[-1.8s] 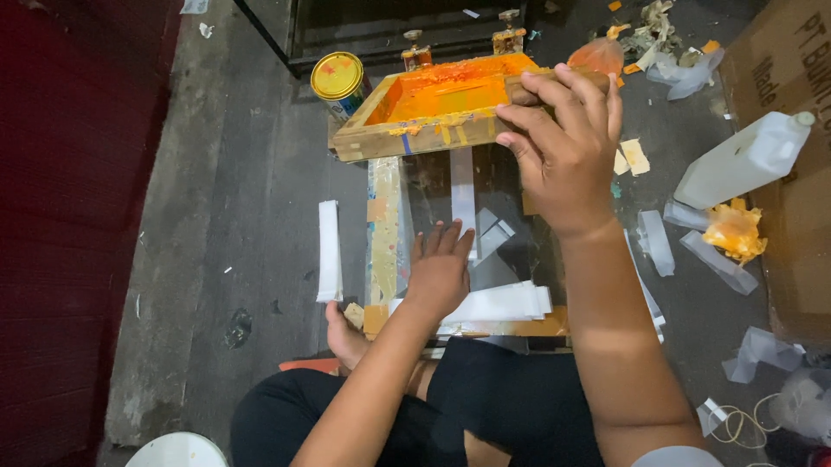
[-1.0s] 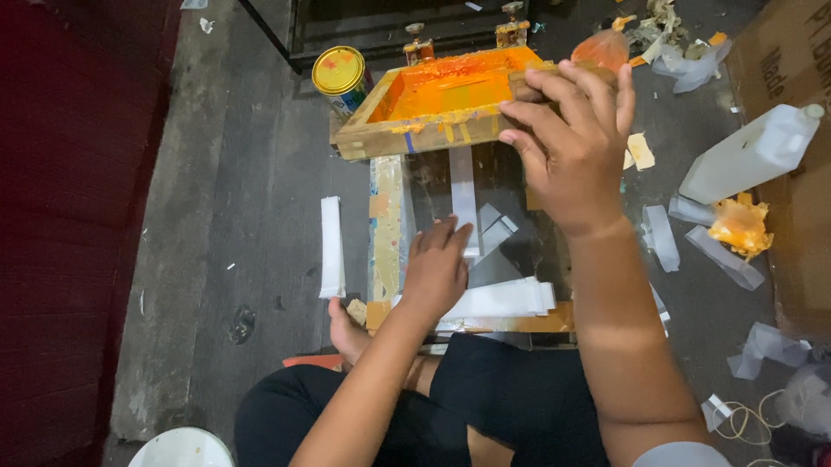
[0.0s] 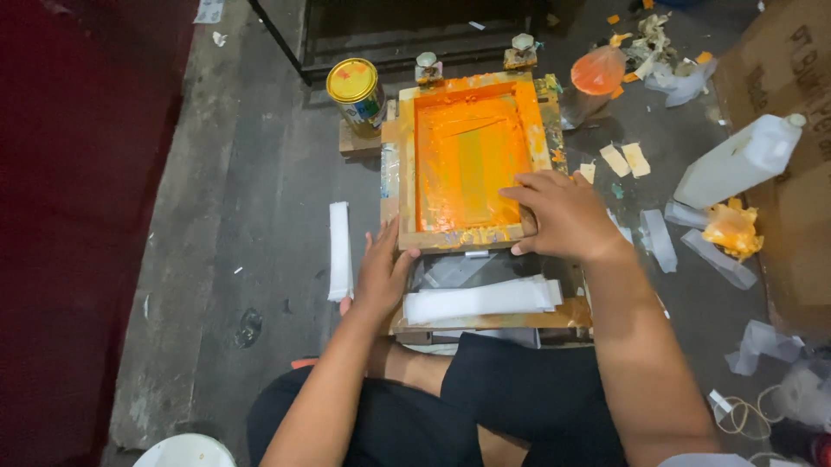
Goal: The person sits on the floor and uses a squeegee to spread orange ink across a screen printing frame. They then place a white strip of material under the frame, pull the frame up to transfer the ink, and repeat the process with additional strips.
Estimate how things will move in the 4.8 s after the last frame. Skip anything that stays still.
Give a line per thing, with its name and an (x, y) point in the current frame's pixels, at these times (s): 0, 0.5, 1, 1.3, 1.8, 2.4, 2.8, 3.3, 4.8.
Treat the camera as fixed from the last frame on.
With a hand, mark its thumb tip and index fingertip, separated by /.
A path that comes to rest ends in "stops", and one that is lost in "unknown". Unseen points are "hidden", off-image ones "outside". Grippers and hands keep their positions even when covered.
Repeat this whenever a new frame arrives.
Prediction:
wooden squeegee: (548, 205) (535, 211) (466, 147) (468, 150) (477, 227) (469, 147) (473, 232) (472, 144) (475, 231)
right hand: (519, 251)/(506, 195) (504, 249)/(505, 197) (456, 164)/(447, 161) (451, 162)/(452, 163) (465, 242)/(466, 237) (451, 155)/(453, 150) (464, 247)/(465, 244) (455, 155)/(455, 156) (468, 245)/(464, 245)

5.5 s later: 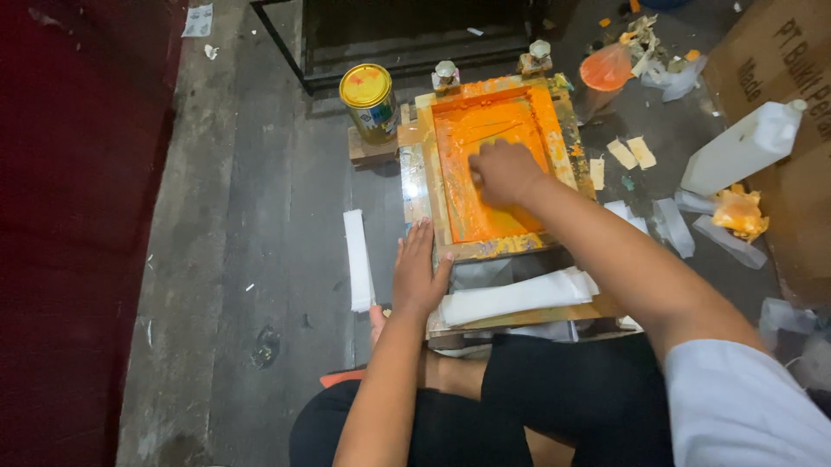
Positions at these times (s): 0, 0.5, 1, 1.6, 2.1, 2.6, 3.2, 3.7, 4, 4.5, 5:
wooden squeegee: (497, 171) (501, 171) (505, 198) (493, 141) (514, 231) (495, 147) (506, 167) (511, 226) (567, 234) (585, 215) (582, 211)
right hand: (483, 182)/(478, 175) (491, 192)/(485, 183) (494, 212)/(488, 206) (476, 151)/(474, 145) (509, 239)/(495, 236) (475, 155)/(474, 150) (491, 180)/(488, 175) (494, 239)/(494, 237) (564, 244)/(534, 218) (576, 231)/(552, 207) (559, 254)/(544, 219)

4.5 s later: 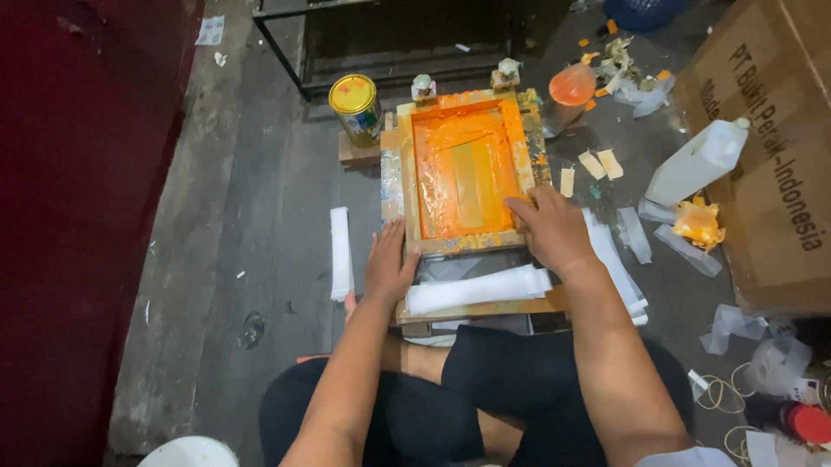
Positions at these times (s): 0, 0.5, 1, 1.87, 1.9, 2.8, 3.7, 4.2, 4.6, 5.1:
wooden screen printing frame with orange ink: (465, 173) (465, 173) (465, 164) (461, 138) (462, 139) (463, 143) (464, 160) stops
wooden squeegee: (538, 213) (535, 209) (534, 199) (539, 154) (539, 155) (538, 160) (533, 194) (528, 204) (534, 208) (534, 208)
translucent white strip: hidden hidden hidden (466, 215) (467, 216) (471, 225) (469, 267) (445, 235) (450, 227) (485, 234)
left hand: (419, 246)/(404, 219) (420, 246)/(406, 219) (395, 257)/(397, 220) (475, 259)/(480, 241) (475, 260)/(478, 242) (461, 275)/(475, 249) (417, 297)/(420, 289) (400, 278)/(390, 264) (437, 267)/(420, 251) (461, 287)/(445, 281)
right hand: (530, 227)/(509, 204) (515, 248)/(502, 216) (516, 237)/(508, 206) (517, 192)/(525, 160) (517, 191)/(525, 159) (517, 197)/(527, 169) (518, 229)/(515, 193) (512, 246)/(502, 207) (452, 247)/(449, 247) (506, 199)/(496, 197)

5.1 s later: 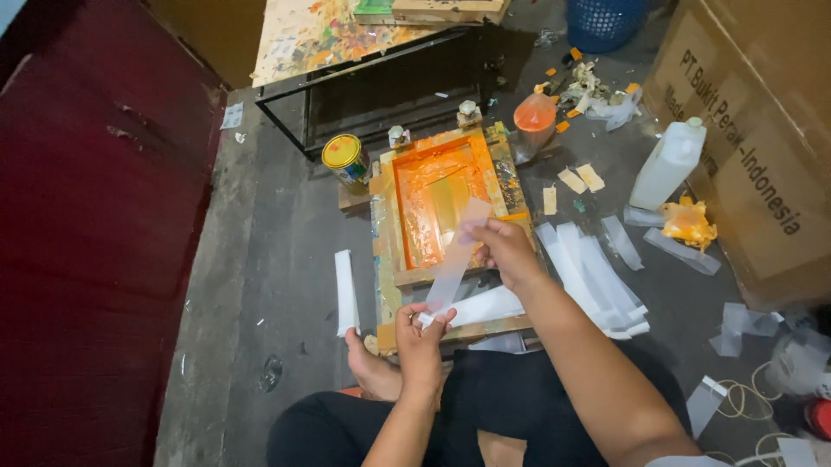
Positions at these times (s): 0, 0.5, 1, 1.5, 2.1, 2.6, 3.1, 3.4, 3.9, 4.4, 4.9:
translucent white strip: (456, 262) (463, 271) (457, 278) (435, 266) (372, 268) (333, 276) (345, 285) (347, 286) (338, 291) stops
stack of white strips: (470, 309) (470, 309) (470, 309) (470, 309) (470, 309) (470, 309) (470, 309) (470, 309) (470, 309) (470, 309) (454, 314)
left hand: (440, 313)/(425, 309) (443, 324)/(443, 321) (433, 348)/(430, 321) (421, 347)/(411, 321) (344, 335)/(346, 319) (324, 318)/(325, 308) (343, 319)/(346, 307) (341, 319)/(346, 307) (331, 315)/(332, 311) (345, 301)/(345, 297) (404, 329)/(403, 317)
right hand: (468, 228)/(463, 227) (475, 220)/(476, 211) (478, 233)/(469, 224) (428, 268)/(432, 262) (383, 232)/(387, 229) (330, 236)/(324, 230) (339, 250)/(335, 242) (342, 252)/(341, 245) (317, 267)/(320, 251) (384, 259)/(385, 238) (495, 293)/(491, 291)

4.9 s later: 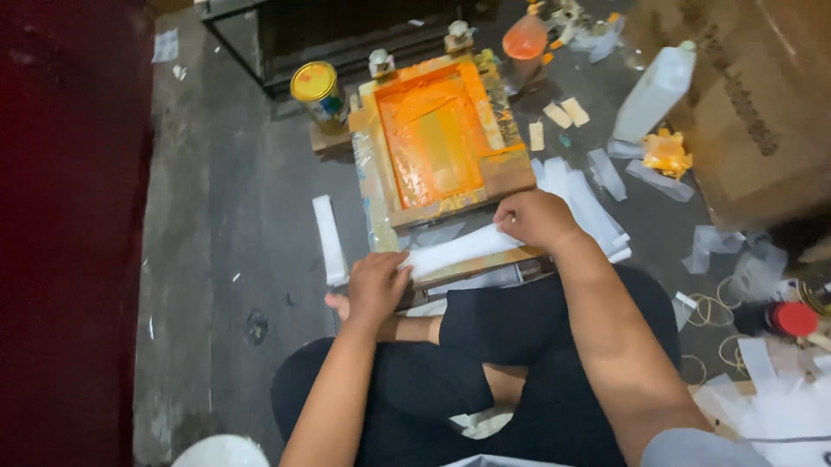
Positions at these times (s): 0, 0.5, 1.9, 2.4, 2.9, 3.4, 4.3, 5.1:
translucent white strip: hidden hidden (445, 281) (456, 279) (464, 265) (424, 181) (476, 210) (484, 221)
left hand: (409, 268)/(407, 257) (424, 272)/(416, 251) (433, 276)/(423, 246) (448, 289)/(430, 248) (448, 284)/(434, 249) (438, 231)/(436, 216) (482, 273)/(483, 267) (478, 253)/(477, 266)
right hand: (503, 225)/(499, 224) (496, 245)/(485, 230) (499, 253)/(480, 231) (498, 248)/(487, 233) (487, 241)/(481, 241) (463, 213)/(460, 203) (481, 192)/(482, 190) (494, 171)/(490, 155)

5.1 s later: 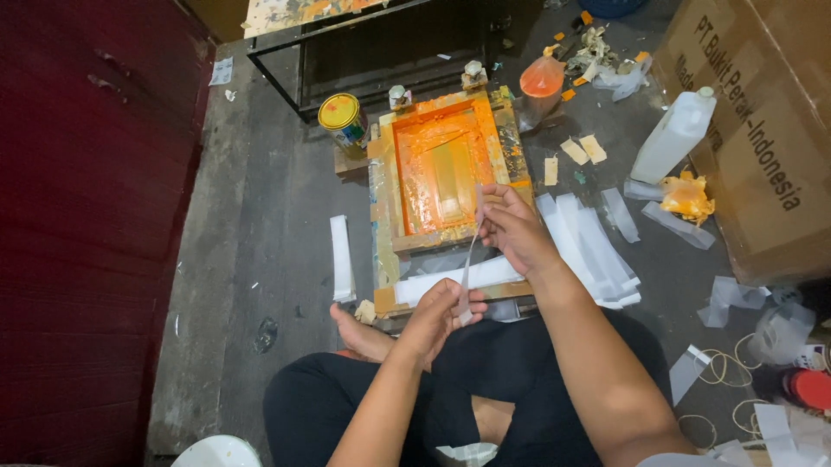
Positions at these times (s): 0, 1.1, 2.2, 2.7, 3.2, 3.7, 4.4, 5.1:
wooden screen printing frame with orange ink: (445, 170) (445, 170) (445, 170) (445, 170) (445, 170) (445, 169) (435, 153) (424, 122)
wooden squeegee: (517, 197) (517, 197) (517, 197) (517, 197) (517, 197) (504, 198) (501, 164) (499, 100)
translucent white strip: (471, 254) (461, 229) (476, 265) (474, 263) (466, 267) (430, 289) (419, 302) (440, 220)
left hand: (461, 285)/(459, 298) (451, 278)/(442, 273) (465, 307)/(461, 303) (453, 296)/(459, 310) (454, 309)/(450, 295) (420, 327)/(414, 307) (407, 334)/(407, 317) (444, 254)/(440, 239)
right hand: (485, 207)/(483, 191) (462, 230)/(457, 209) (490, 207)/(487, 192) (494, 204)/(486, 195) (494, 200)/(483, 192) (475, 240)/(471, 198) (469, 205)/(461, 191) (448, 139)/(452, 122)

